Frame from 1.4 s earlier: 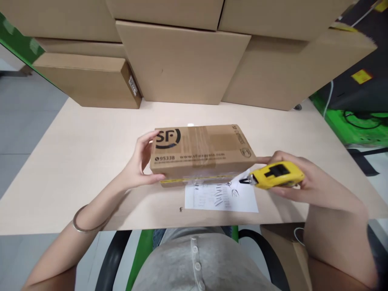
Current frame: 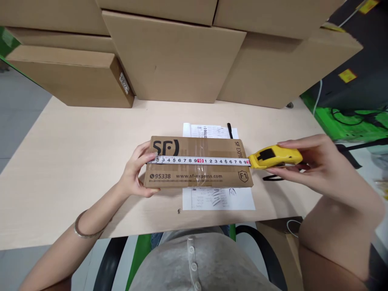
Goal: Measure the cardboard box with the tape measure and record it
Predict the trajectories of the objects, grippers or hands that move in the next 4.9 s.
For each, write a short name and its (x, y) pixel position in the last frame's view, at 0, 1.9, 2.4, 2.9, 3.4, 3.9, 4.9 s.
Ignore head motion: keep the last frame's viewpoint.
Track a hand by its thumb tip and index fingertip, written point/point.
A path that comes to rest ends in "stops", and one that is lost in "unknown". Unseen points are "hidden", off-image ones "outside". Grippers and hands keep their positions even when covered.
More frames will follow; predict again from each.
small SF Express cardboard box with yellow tape: (199, 163) (187, 163) (186, 163) (186, 166) stops
yellow tape measure: (276, 158) (185, 161) stops
black pen: (230, 130) (230, 130) (262, 140) (257, 141) (256, 142) (257, 143) (258, 145)
left hand: (158, 191)/(155, 155) (159, 138)/(165, 136) (157, 138)/(161, 139) (152, 137)/(160, 138) stops
right hand: (270, 174)/(276, 149) (234, 132)/(241, 142) (234, 143)/(243, 146) (229, 148)/(238, 150) stops

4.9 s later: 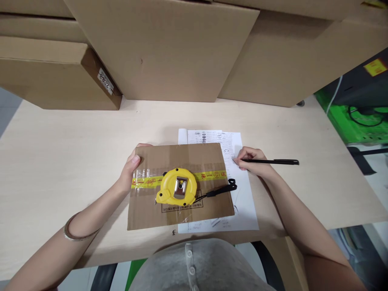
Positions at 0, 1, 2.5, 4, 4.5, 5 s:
yellow tape measure: (178, 188) (178, 188) (179, 186) (250, 170) (155, 189) (222, 216)
black pen: (267, 161) (269, 160) (235, 167) stops
left hand: (139, 155)/(150, 151) (138, 155)/(150, 151) (119, 173)/(143, 162) (134, 177)/(142, 161) unknown
right hand: (232, 160)/(242, 162) (233, 161)/(243, 162) (173, 205)/(175, 167) (237, 184)/(233, 165) (166, 195)/(141, 192) (226, 220)/(208, 220)

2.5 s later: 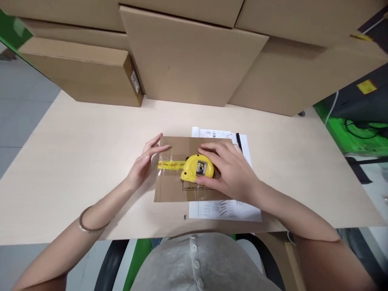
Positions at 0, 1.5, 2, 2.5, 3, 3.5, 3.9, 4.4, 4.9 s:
small SF Express cardboard box with yellow tape: (196, 169) (198, 168) (198, 169) (198, 169) (200, 167) (200, 168) (201, 169) (199, 168) (213, 174)
yellow tape measure: (198, 168) (259, 157) (182, 163) (233, 192) (219, 122) (229, 125) (235, 192) (267, 157) (282, 168)
left hand: (148, 154)/(166, 148) (156, 160)/(163, 149) unknown
right hand: (195, 181)/(195, 152) (248, 168)/(245, 153) (191, 170)/(174, 165) (238, 198)/(224, 195) (225, 132)/(212, 125) (236, 132)/(221, 126) (250, 195)/(241, 193) (266, 164)/(263, 159) (274, 182)/(277, 160)

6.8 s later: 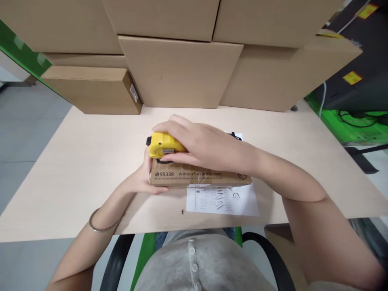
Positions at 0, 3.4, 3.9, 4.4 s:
small SF Express cardboard box with yellow tape: (200, 164) (192, 164) stops
yellow tape measure: (165, 145) (191, 176) stops
left hand: (164, 193)/(162, 151) (161, 146)/(163, 148) stops
right hand: (164, 156)/(155, 138) (233, 155)/(245, 158) stops

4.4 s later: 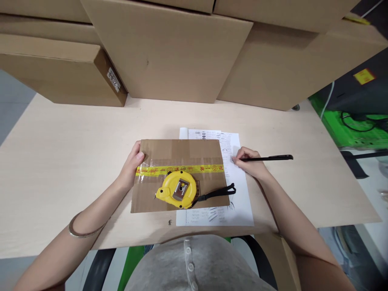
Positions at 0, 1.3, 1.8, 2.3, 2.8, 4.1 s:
yellow tape measure: (178, 189) (178, 189) (178, 189) (177, 192) (150, 166) (152, 171)
black pen: (264, 158) (255, 146) (222, 147) stops
left hand: (143, 152)/(149, 149) (143, 151)/(149, 149) (134, 154)/(140, 136) (123, 163)/(150, 153) (132, 164)/(150, 151) (116, 161)/(148, 153)
right hand: (230, 159)/(242, 162) (231, 156)/(242, 163) (224, 141)/(234, 151) (165, 215)/(172, 179) (144, 181)/(132, 161) (154, 180)/(135, 169)

